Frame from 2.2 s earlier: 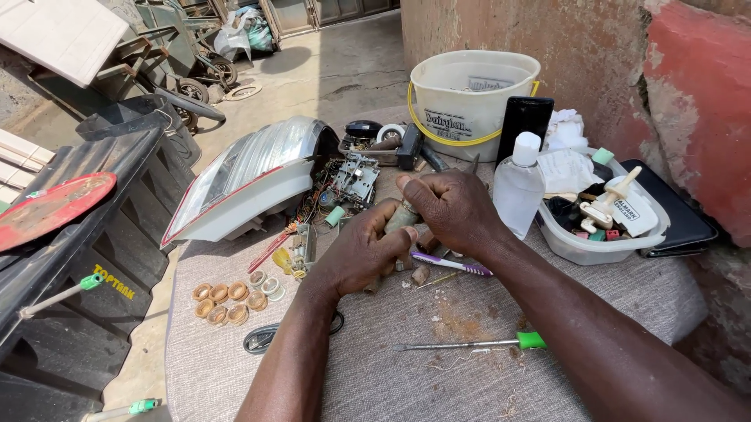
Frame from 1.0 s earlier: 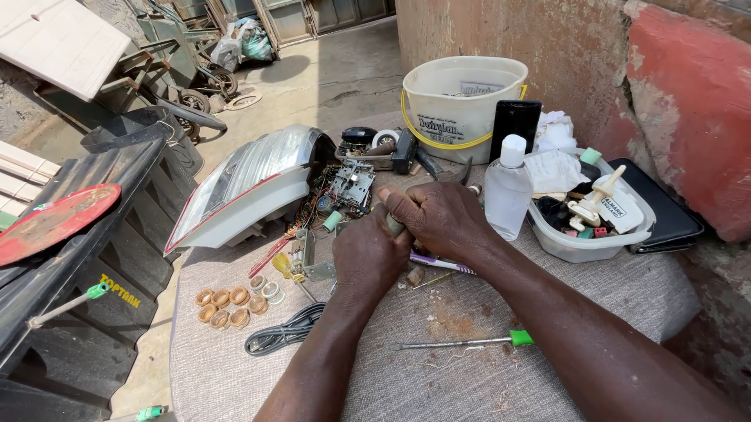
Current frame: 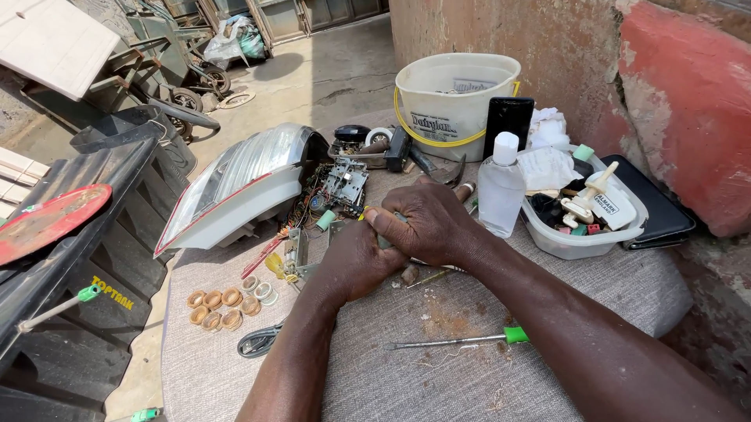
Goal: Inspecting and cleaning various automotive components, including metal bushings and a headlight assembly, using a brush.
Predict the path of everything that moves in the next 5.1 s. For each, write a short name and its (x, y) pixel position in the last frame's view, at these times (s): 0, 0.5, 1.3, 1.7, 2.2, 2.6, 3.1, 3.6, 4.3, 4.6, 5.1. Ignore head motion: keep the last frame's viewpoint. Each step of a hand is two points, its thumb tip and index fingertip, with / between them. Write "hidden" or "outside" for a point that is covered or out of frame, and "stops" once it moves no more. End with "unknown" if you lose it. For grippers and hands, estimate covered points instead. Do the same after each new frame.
grey metal pipe coupling: (385, 238) (383, 235) (383, 224) stops
left hand: (407, 248)/(397, 242) (398, 243)/(389, 250) (392, 221)/(379, 227) (386, 224)/(374, 231) (389, 216)/(380, 225) (385, 218)/(376, 229) (394, 224)/(381, 228) (400, 244)/(397, 249) (407, 231)/(402, 244) (399, 228)/(393, 238) (397, 224)/(388, 236)
right hand: (366, 202)/(395, 229) (365, 206)/(409, 226) (373, 185)/(402, 222) (368, 196)/(408, 226) (371, 191)/(404, 232) (369, 192)/(408, 232) (375, 184)/(414, 231) (368, 194)/(406, 230) (371, 198)/(412, 224) stops

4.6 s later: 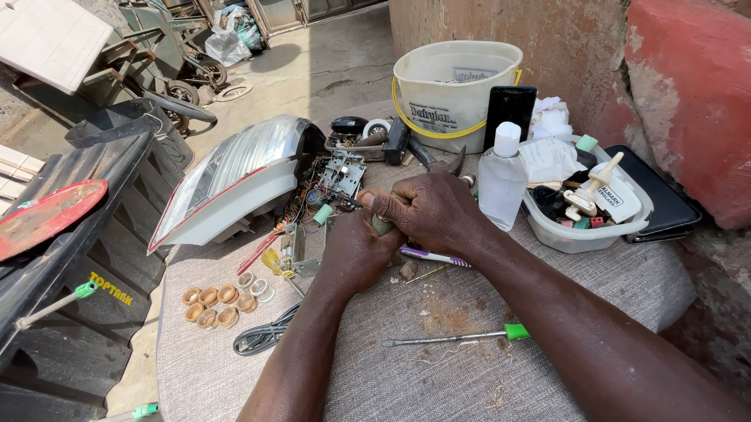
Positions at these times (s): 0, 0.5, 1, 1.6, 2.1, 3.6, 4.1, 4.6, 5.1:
grey metal pipe coupling: (381, 223) (381, 222) (371, 217) (367, 200) (353, 197) (353, 199) (356, 202) (353, 201) (348, 201)
threaded pipe nipple with white tape: hidden hidden (384, 201) (377, 198) (371, 195) stops
left hand: (400, 222)/(394, 233) (398, 219)/(389, 230) (385, 217)/(373, 225) (381, 195)/(374, 182) (332, 175)/(358, 190) (334, 173)/(356, 193) (336, 174)/(358, 193) (330, 174)/(357, 190) (325, 174)/(353, 191)
right hand: (370, 186)/(413, 222) (367, 190)/(415, 217) (366, 206)/(383, 208) (385, 166)/(376, 170) (375, 183)/(374, 184) (371, 189)/(369, 198) (377, 185)/(379, 208) (365, 214)/(373, 186) (367, 208)/(367, 185)

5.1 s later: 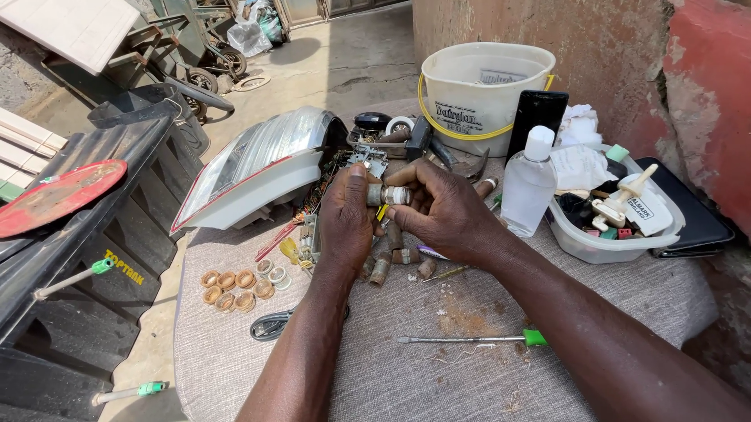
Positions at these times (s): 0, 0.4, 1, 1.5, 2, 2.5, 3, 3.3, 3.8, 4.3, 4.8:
grey metal pipe coupling: (373, 195) (376, 198) (376, 199) (371, 199) (360, 197) (367, 201) (376, 205) (344, 200) (361, 209) (370, 206) (370, 206)
threaded pipe nipple with white tape: (395, 196) (396, 198) (402, 201) (398, 201) (390, 233) (387, 239) (405, 217) (409, 204) (404, 198) stops
left hand: (353, 166)/(378, 185) (357, 166)/(379, 188) (358, 165)/(380, 189) (354, 169)/(376, 189) (346, 167)/(366, 189) (352, 167)/(374, 189) (364, 170)/(385, 197) (320, 160)/(356, 192) (319, 165)/(382, 202) (327, 162)/(384, 199) (328, 164)/(385, 199)
right hand: (392, 202)/(393, 180) (392, 194)/(390, 187) (393, 203)/(392, 189) (398, 197)/(383, 185) (395, 229)/(367, 199) (386, 235)/(363, 210) (390, 216)/(376, 212) (405, 206)/(394, 182) (412, 192)/(397, 185) stops

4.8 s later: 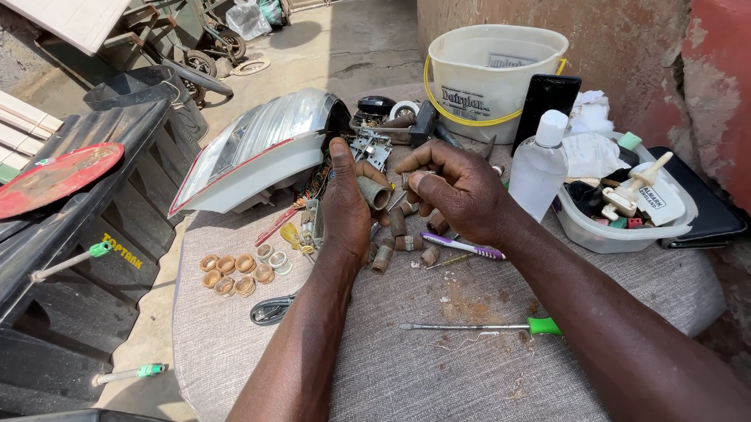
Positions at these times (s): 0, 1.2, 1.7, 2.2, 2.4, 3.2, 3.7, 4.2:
grey metal pipe coupling: (373, 192) (394, 198) (401, 201) (405, 211) (404, 212) (386, 319) (386, 335) (399, 338)
threaded pipe nipple with white tape: (411, 181) (432, 155) (423, 162) (408, 182) (411, 177) (473, 247) (468, 324) (458, 324)
left hand: (331, 147)/(389, 186) (395, 156)/(382, 191) (399, 162)/(392, 201) (393, 176)/(395, 208) (393, 177)/(391, 208) (388, 318)/(394, 326) (373, 307)/(381, 334) (389, 313)/(398, 340)
right hand: (414, 177)/(400, 172) (439, 134)/(433, 157) (422, 149)/(420, 171) (417, 167)/(423, 182) (413, 156)/(422, 173) (473, 229)/(462, 241) (447, 338)/(458, 308) (442, 337)/(448, 314)

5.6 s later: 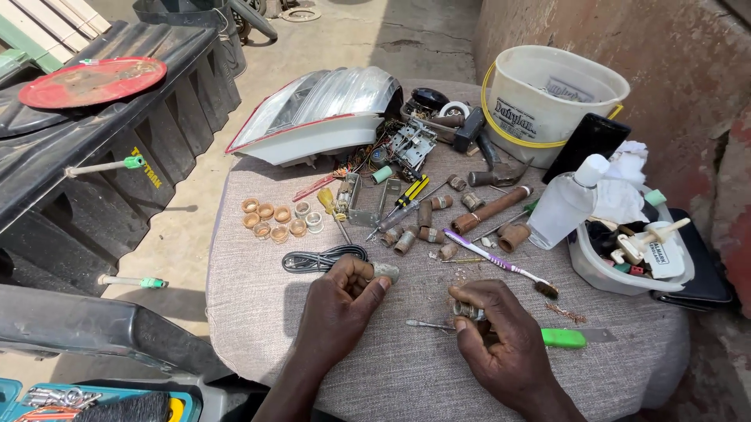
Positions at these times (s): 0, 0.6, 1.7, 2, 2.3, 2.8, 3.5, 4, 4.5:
grey metal pipe coupling: (384, 273) (423, 256) (398, 234) (382, 226) (379, 229) (374, 228) (411, 255) (328, 230) (322, 236)
threaded pipe nipple with white tape: (468, 309) (496, 254) (478, 240) (493, 238) stops
left hand: (389, 281)/(376, 290) (420, 267)/(414, 260) (391, 235)/(388, 229) (369, 226)/(379, 213) (359, 222)/(371, 222) (356, 222)/(366, 216) (420, 270)/(414, 243) (335, 239)/(330, 215) (324, 241)/(311, 215)
right hand: (460, 321)/(450, 290) (493, 263)/(485, 254) (470, 240)/(468, 225) (478, 237)/(481, 229) (481, 237)/(484, 227) (484, 235)/(491, 226) (488, 239)/(487, 211) (487, 241)/(486, 216) (489, 240)/(487, 217)

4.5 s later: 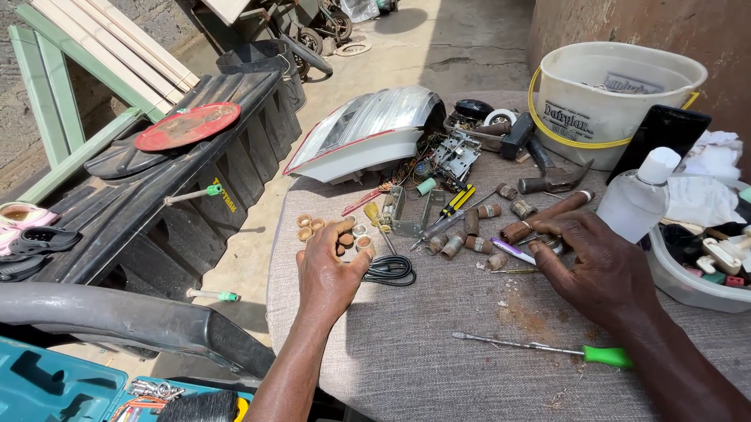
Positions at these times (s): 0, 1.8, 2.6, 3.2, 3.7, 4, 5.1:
threaded pipe nipple with white tape: (548, 244) (618, 290) hidden hidden hidden hidden (641, 300)
wide paintbrush with black bristles: (199, 410) hidden hidden (665, 325) (738, 320) outside outside
green-handled flat screwdriver: (546, 348) (546, 348) (546, 348) (546, 348) (556, 340) (534, 262) (538, 251)
right hand: (539, 248)/(536, 223) (616, 304)/(614, 286) (593, 314)/(592, 281) (667, 361)/(701, 328) outside outside outside

